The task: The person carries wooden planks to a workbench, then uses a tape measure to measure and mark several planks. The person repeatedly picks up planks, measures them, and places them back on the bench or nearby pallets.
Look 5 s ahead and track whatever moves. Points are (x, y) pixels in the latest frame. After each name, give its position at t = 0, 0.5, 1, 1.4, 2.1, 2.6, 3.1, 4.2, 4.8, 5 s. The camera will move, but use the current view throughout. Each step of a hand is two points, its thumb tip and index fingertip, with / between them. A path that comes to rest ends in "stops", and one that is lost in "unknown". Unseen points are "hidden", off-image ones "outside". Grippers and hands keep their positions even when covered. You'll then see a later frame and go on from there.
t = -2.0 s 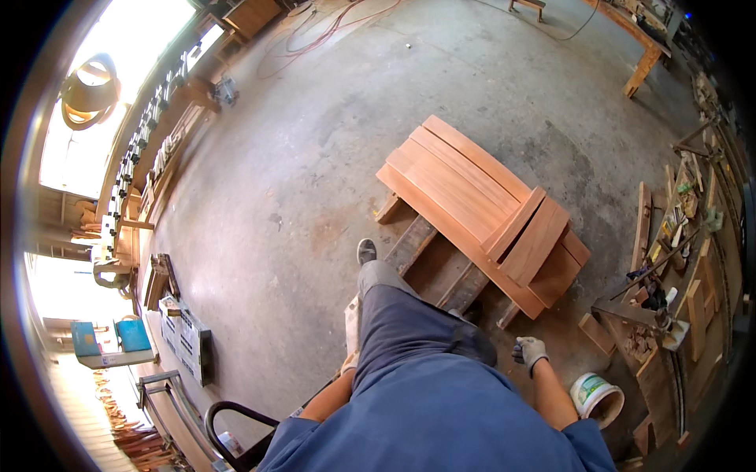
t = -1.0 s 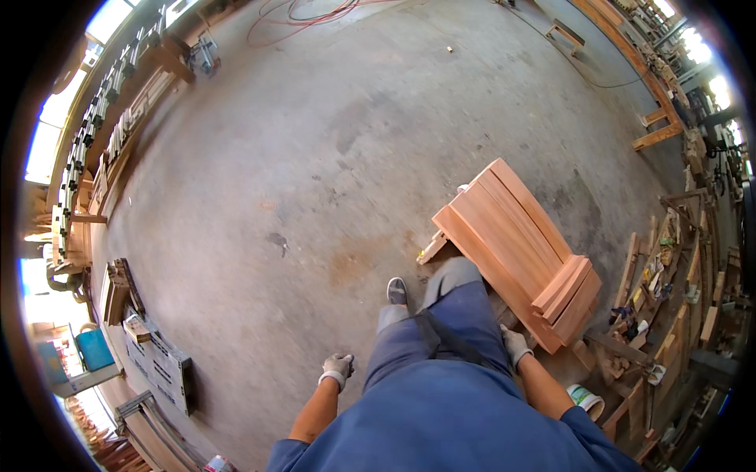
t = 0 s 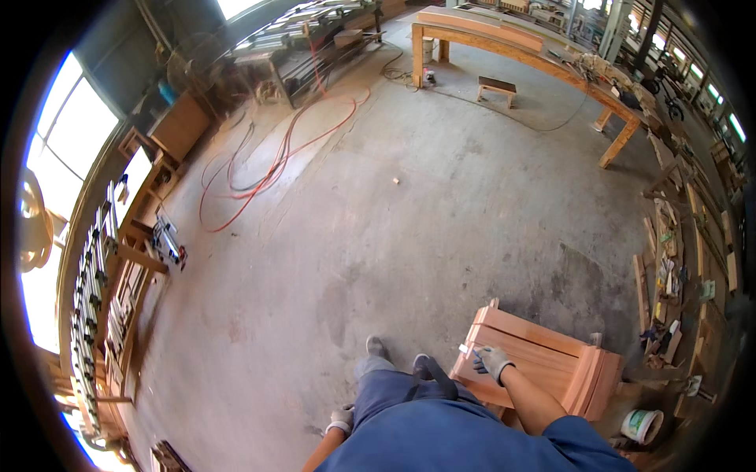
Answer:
left hand: (355, 408)/(354, 406) (350, 332)/(348, 334) (368, 240)/(369, 245) (392, 248)/(388, 252) (461, 188)/(458, 191) (495, 185)/(495, 185) (522, 198)/(518, 198) (587, 239)/(585, 238) (590, 250)/(588, 249) (603, 264)/(600, 262)
right hand: (473, 351)/(473, 358) (479, 349)/(474, 358) (477, 318)/(474, 323) (516, 265)/(512, 272) (503, 291)/(500, 295) (493, 288)/(490, 293) (549, 326)/(542, 327) (579, 306)/(574, 305) (558, 321)/(551, 316) (550, 323)/(544, 318)

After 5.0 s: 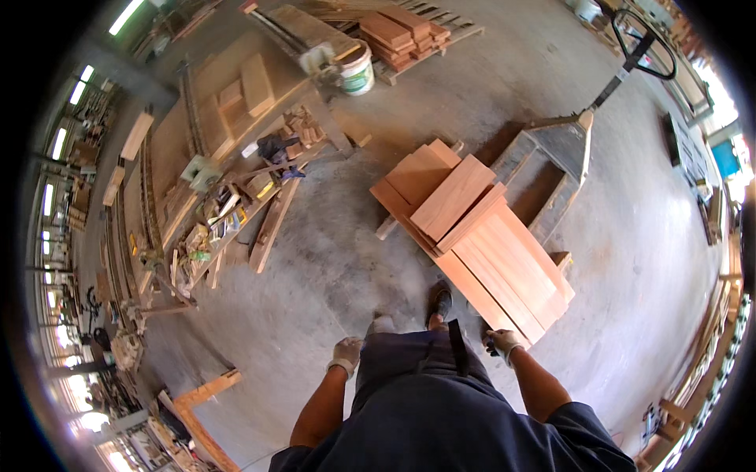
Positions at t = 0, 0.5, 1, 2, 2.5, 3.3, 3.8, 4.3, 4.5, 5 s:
bundle of short reddish wooden planks: (455, 199) (455, 199) (459, 201) (444, 234) (381, 289) (329, 407) outside outside outside outside
left hand: (362, 343)/(360, 343) (390, 283)/(385, 279) (425, 225)/(414, 208) (419, 259)/(419, 259) (373, 318)/(378, 317) (345, 436)/(350, 426) outside outside outside outside
right hand: (484, 330)/(485, 337) (465, 314)/(463, 321) (446, 242)/(458, 246) (437, 272)/(440, 273) (409, 319)/(409, 321) (353, 404)/(359, 402) outside/(308, 466) outside outside outside

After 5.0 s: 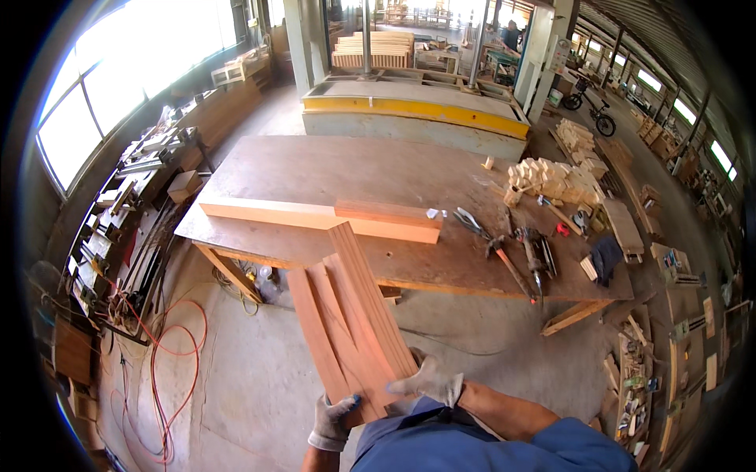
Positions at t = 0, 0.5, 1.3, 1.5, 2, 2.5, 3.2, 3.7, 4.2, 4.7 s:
bundle of short reddish wooden planks: (348, 324) (313, 244) (321, 192) (333, 174) (365, 187) (367, 166) stops
long pale wooden beam: (319, 218) (319, 218) (319, 218) (319, 218) (319, 218) (319, 218) (315, 221) (289, 223) (317, 227) (329, 227)
single short reddish wooden plank: (387, 212) (387, 212) (387, 212) (387, 212) (387, 212) (387, 212) (387, 225) (389, 233) (394, 230) (386, 224)
left hand: (354, 398)/(352, 382) (314, 307)/(315, 301) (295, 224)/(304, 226) (308, 199)/(316, 201) (347, 203)/(349, 206) (350, 188)/(343, 188) (302, 235)/(304, 213) (305, 232)/(307, 220) (304, 232)/(306, 216) (338, 233)/(346, 206)
right hand: (391, 387)/(395, 360) (343, 289)/(348, 278) (320, 225)/(331, 223) (332, 195)/(343, 195) (367, 200)/(371, 208) (372, 189)/(385, 194) (405, 242)/(417, 215) (402, 246)/(406, 228) (398, 242)/(401, 227) (396, 227)/(411, 212)

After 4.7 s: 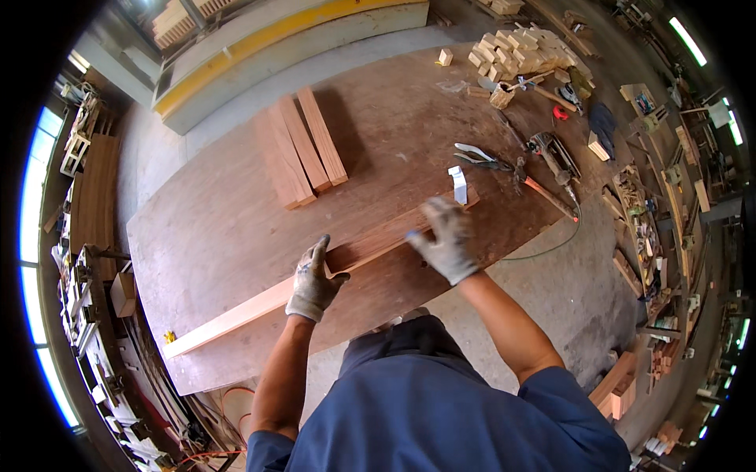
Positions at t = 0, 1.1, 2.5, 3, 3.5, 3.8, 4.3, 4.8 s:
single short reddish wooden plank: (399, 230) (400, 229) (412, 222) stops
left hand: (345, 277)/(327, 238) (347, 271)/(337, 246) (381, 250)/(377, 228) (382, 251)/(379, 229) (359, 265)/(354, 236) (358, 263)/(355, 240) stops
right hand: (419, 232)/(429, 204) (473, 187)/(470, 193) (475, 186)/(483, 199) (477, 189)/(484, 202) (434, 227)/(424, 205) (434, 225)/(426, 209) (430, 221)/(422, 210) (428, 220)/(421, 211)

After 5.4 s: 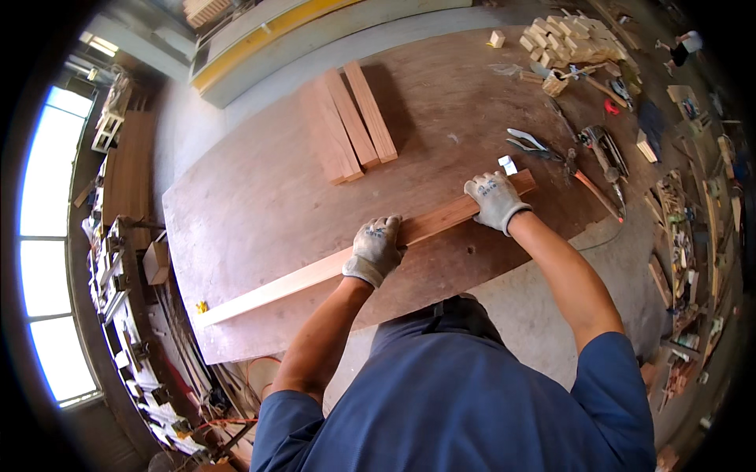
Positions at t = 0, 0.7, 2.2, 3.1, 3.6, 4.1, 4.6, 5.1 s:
left hand: (403, 246)/(398, 218) (407, 243)/(402, 213) (454, 219)/(454, 187) (455, 222)/(453, 189) (451, 221)/(446, 190) (451, 219)/(448, 188) (442, 225)/(440, 193) (441, 222)/(438, 200)
right hand: (478, 213)/(472, 192) (474, 301)/(487, 271) (474, 308)/(481, 277) stops

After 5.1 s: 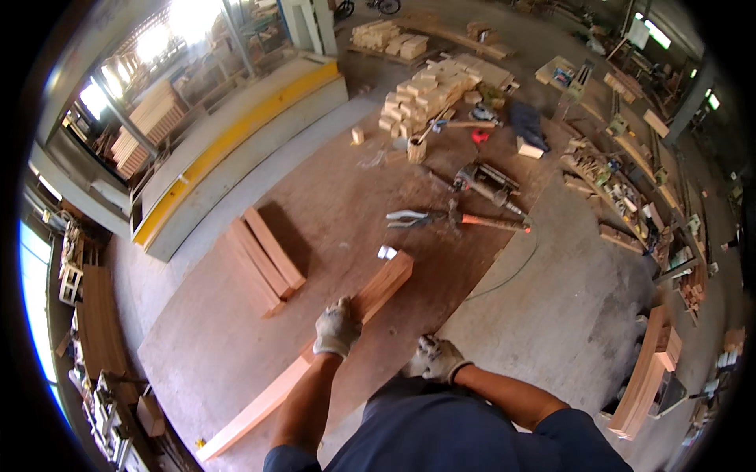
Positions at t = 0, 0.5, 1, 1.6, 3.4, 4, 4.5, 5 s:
single short reddish wooden plank: (363, 303) (363, 305) (359, 311) (355, 313) (352, 284) (365, 284) (355, 305) (360, 314)
left hand: (357, 319)/(348, 302) (363, 321)/(349, 300) (361, 320)/(348, 305) (354, 313)/(344, 299) (350, 297)/(339, 277) (368, 295)/(354, 282) (372, 305)/(360, 285) (376, 321)/(358, 298)
right hand: (424, 372)/(420, 349) (423, 353)/(424, 343) (420, 280)/(417, 261) (385, 296)/(368, 277) (471, 383)/(479, 384) (462, 413)/(463, 415) (514, 360)/(516, 362) (494, 174)/(501, 166)

